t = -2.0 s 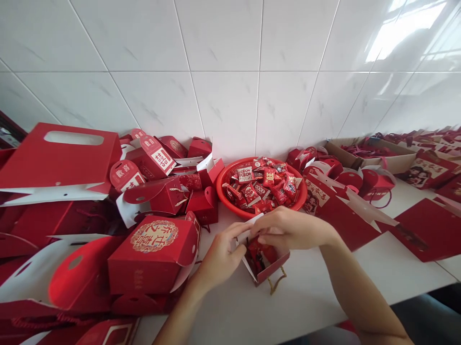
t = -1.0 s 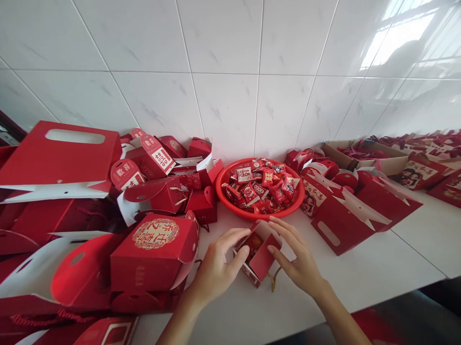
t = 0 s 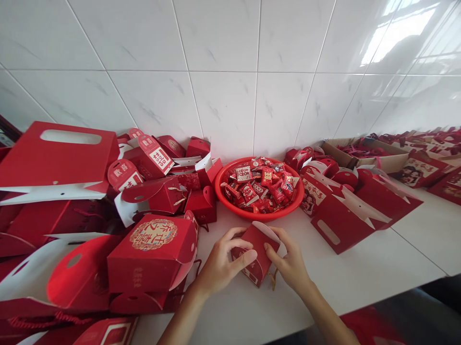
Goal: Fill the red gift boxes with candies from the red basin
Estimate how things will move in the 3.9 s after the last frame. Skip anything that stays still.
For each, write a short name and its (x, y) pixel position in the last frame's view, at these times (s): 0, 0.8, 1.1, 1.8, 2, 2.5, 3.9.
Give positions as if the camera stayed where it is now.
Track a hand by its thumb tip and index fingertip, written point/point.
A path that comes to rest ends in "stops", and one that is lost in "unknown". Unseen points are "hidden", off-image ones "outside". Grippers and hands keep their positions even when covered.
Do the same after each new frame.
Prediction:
left hand: (256, 251)/(256, 250) (260, 243)/(254, 250) (255, 246)/(252, 250) (250, 247)/(244, 229) (252, 249)/(251, 232) (252, 255)/(255, 241) (242, 253)/(241, 243)
right hand: (266, 241)/(261, 229) (267, 244)/(260, 229) (267, 242)/(261, 228) (264, 252)/(256, 245) (264, 252)/(257, 247) (266, 248)/(266, 230) (271, 257)/(266, 248)

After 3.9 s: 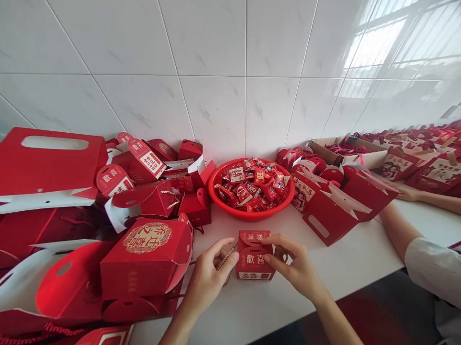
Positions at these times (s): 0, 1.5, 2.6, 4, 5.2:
red gift box with gold rope handles: (255, 256) (396, 284) (369, 225) (355, 219) (355, 219)
red gift box with oblong window: (332, 213) (332, 213) (332, 213) (312, 229) (255, 239)
left hand: (237, 251)/(236, 242) (270, 268)/(277, 266) (268, 271)/(274, 276) (260, 264)/(265, 247) (222, 235)/(229, 221)
right hand: (264, 253)/(259, 244) (424, 253)/(431, 254) (387, 205)/(383, 207) (321, 205)/(318, 207) (243, 194)/(247, 189)

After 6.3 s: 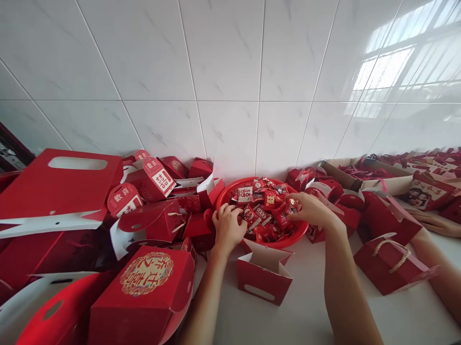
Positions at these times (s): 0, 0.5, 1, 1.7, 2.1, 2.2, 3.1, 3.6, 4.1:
left hand: (241, 220)/(245, 214) (243, 219)/(244, 214) (253, 211)/(252, 199) (239, 200)/(240, 202) (249, 204)/(247, 199) (248, 203)/(246, 199) (244, 202)/(238, 199) (240, 203)/(236, 194) (251, 207)/(251, 201)
right hand: (288, 215)/(282, 200) (282, 214)/(276, 212) (262, 207)/(259, 201) (250, 213)/(247, 209) (258, 193)/(272, 206) (258, 192)/(269, 207) (281, 216)/(282, 210) (271, 209)/(270, 199) (259, 200)/(269, 195)

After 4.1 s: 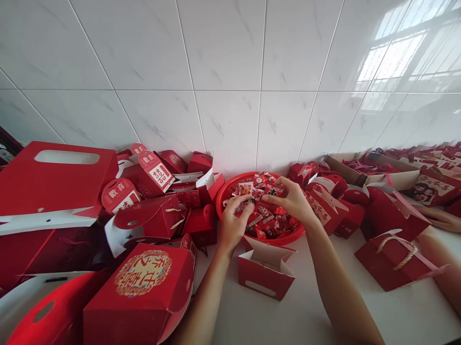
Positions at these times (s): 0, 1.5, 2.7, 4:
handful of red wrapped candies: (246, 199) (248, 201) (239, 198) (234, 200)
left hand: (252, 203)/(252, 197) (254, 202)/(256, 201) (246, 203)/(233, 188) (238, 199)/(226, 195)
right hand: (260, 196)/(270, 191) (259, 197)/(263, 197) (271, 198)/(275, 202) (281, 202)/(268, 197)

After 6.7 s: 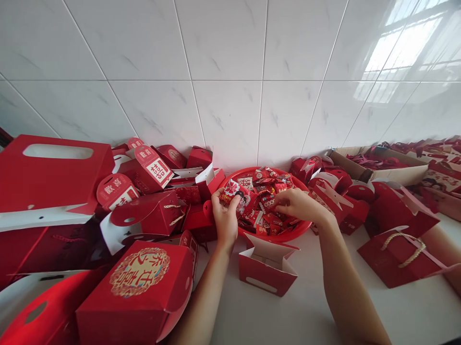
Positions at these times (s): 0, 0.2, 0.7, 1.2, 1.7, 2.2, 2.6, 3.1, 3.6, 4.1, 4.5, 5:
handful of red wrapped candies: (233, 196) (234, 195) (234, 196) (235, 196) (242, 200) (242, 201) (240, 197) (235, 194) (239, 192) (248, 192) stops
left hand: (236, 194)/(225, 190) (237, 194)/(225, 189) (237, 195)/(225, 190) (242, 194)/(229, 188) (252, 196)/(250, 190) (241, 191)/(241, 196) (242, 192)/(241, 192) (240, 189)/(239, 188) (250, 193)/(246, 183) (261, 202)/(256, 181) (255, 205)/(258, 181) (251, 204)/(232, 166)
right hand: (280, 206)/(273, 210) (284, 208)/(273, 213) (272, 215)/(268, 216) (257, 196)/(261, 196) (250, 203)/(253, 198) (280, 212)/(274, 210) (269, 200)/(269, 199) (247, 204)/(245, 199) (251, 201)/(249, 190) (262, 209)/(261, 196) (259, 208)/(255, 188) (264, 202)/(266, 189)

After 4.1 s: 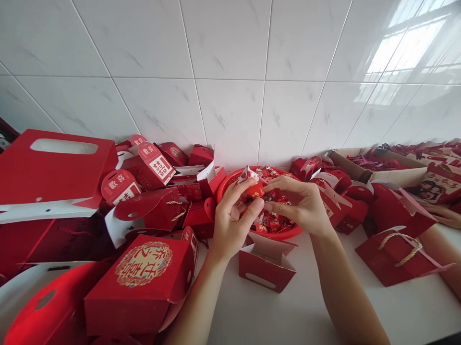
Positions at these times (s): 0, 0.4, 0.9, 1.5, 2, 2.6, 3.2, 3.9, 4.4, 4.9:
handful of red wrapped candies: (249, 189) (251, 188) (252, 188) (284, 191) (283, 221) (273, 224) (275, 232) (269, 251) hidden hidden
left hand: (262, 199)/(258, 179) (256, 202)/(259, 178) (252, 201)/(234, 164) (259, 216)/(256, 200) (269, 246)/(277, 242) (265, 259)/(275, 233) (261, 259)/(269, 222) (260, 258)/(273, 227) (269, 264)/(271, 220) (260, 242)/(273, 238)
right hand: (262, 206)/(262, 193) (260, 205)/(257, 185) (265, 199)/(267, 186) (285, 200)/(286, 182) (299, 228)/(295, 208) (279, 228)/(274, 218) (286, 235)/(279, 235) (277, 242)/(274, 251) (281, 224)/(274, 224) (286, 239)/(273, 214)

